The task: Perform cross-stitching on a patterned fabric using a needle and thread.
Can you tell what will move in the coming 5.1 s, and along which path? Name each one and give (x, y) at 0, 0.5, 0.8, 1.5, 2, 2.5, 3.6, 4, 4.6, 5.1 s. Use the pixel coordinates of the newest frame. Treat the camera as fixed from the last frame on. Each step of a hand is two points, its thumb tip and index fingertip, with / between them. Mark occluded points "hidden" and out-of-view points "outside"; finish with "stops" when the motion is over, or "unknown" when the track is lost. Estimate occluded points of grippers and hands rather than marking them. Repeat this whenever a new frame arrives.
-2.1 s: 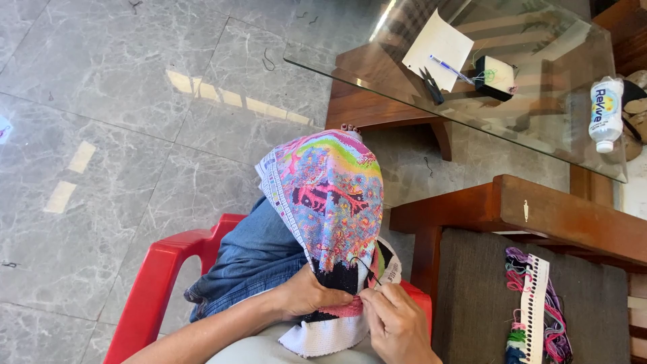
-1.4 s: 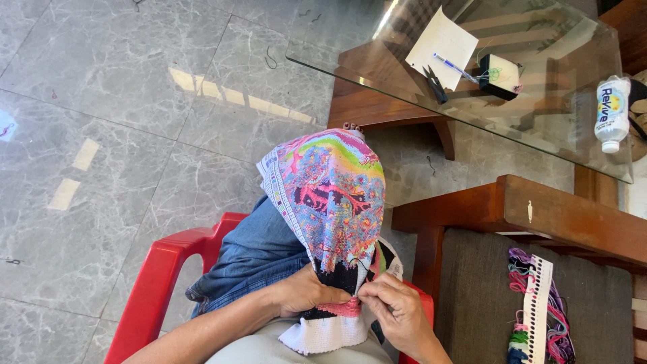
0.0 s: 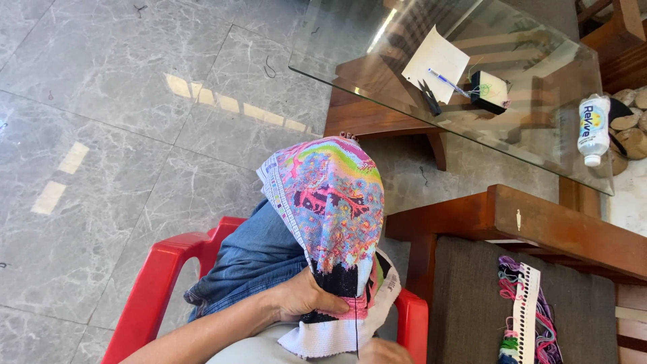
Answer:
needle with black thread: (353, 303) (356, 305) (357, 306) (360, 300) (358, 299) (358, 300) (356, 302) (356, 300) (360, 299) (351, 287)
left hand: (349, 312)/(361, 285) (348, 309)/(358, 288) (350, 312)/(361, 287) (350, 313)/(360, 289) (351, 316)/(362, 287) (349, 303)/(359, 278) (352, 297)/(357, 282) (355, 298)/(361, 279) (359, 314)/(367, 286) (351, 315)/(354, 293)

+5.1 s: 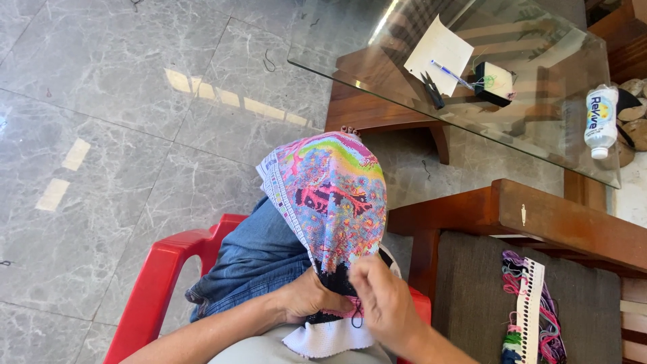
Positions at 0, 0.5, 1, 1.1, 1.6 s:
needle with black thread: (354, 283) (381, 244) (361, 291) stops
left hand: (354, 311)/(357, 289) (354, 311)/(370, 284) (352, 307)/(362, 284) stops
right hand: (357, 277)/(352, 280) (409, 246)/(397, 242) (367, 303)/(365, 292) stops

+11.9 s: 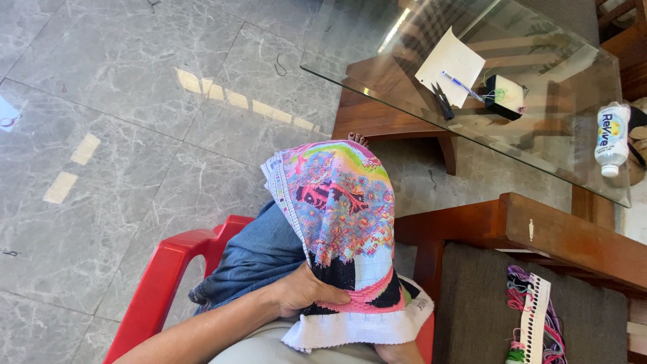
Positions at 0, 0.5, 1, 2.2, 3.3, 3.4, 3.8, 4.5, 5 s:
colorful cross-stitch fabric: (341, 235) (364, 246) (403, 261) (334, 250) stops
needle with black thread: hidden hidden hidden (355, 312) (356, 312) (355, 312) (353, 312) (357, 314) (358, 325)
left hand: (351, 302)/(360, 271) (376, 320)/(387, 305) (395, 338)/(397, 320) (347, 320)/(356, 295) (347, 318)/(355, 292) (347, 317)/(353, 292) (347, 316)/(353, 296) (353, 329)/(362, 302) (356, 326)/(362, 298)

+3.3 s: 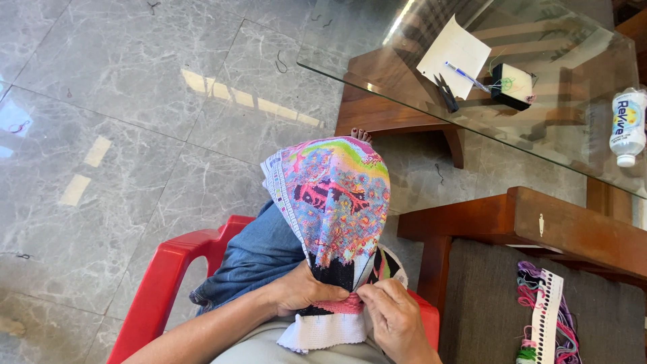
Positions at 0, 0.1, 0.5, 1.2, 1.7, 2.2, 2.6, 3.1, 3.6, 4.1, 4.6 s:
needle with black thread: (356, 290) (355, 290) (353, 290) (357, 292) (357, 301) (369, 344) (368, 292) (364, 291) (362, 291) (358, 292) (368, 288)
left hand: (347, 296)/(355, 271) (347, 295)/(354, 272) (347, 295)/(354, 275) (352, 306)/(362, 279) (355, 303)/(362, 277) (351, 298)/(359, 271) (354, 300)/(360, 275) (354, 300)/(361, 276) (356, 290)/(359, 270) (352, 290)/(357, 274) (358, 303)/(369, 270)
right hand: (364, 296)/(360, 290) (363, 295)/(360, 290) (360, 293)/(358, 292) (363, 293)/(363, 291) (365, 322)/(363, 320) (383, 331)/(384, 342) (376, 300)/(371, 293) (372, 296)/(370, 288) (369, 295)/(367, 290) (364, 298)/(362, 295) (370, 295)/(372, 286)

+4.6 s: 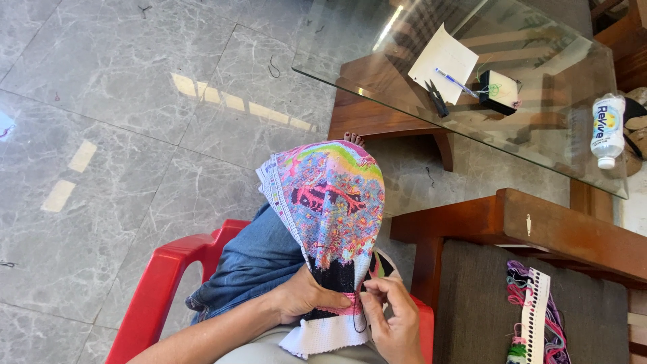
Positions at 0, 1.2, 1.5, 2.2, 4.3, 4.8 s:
needle with black thread: (362, 288) (397, 280) (356, 286) (354, 287) hidden (359, 289)
right hand: (364, 295)/(366, 286) (416, 273)/(410, 266) (365, 294)/(359, 288) (365, 294)/(358, 285) (379, 334)/(372, 335) (366, 293)/(364, 286)

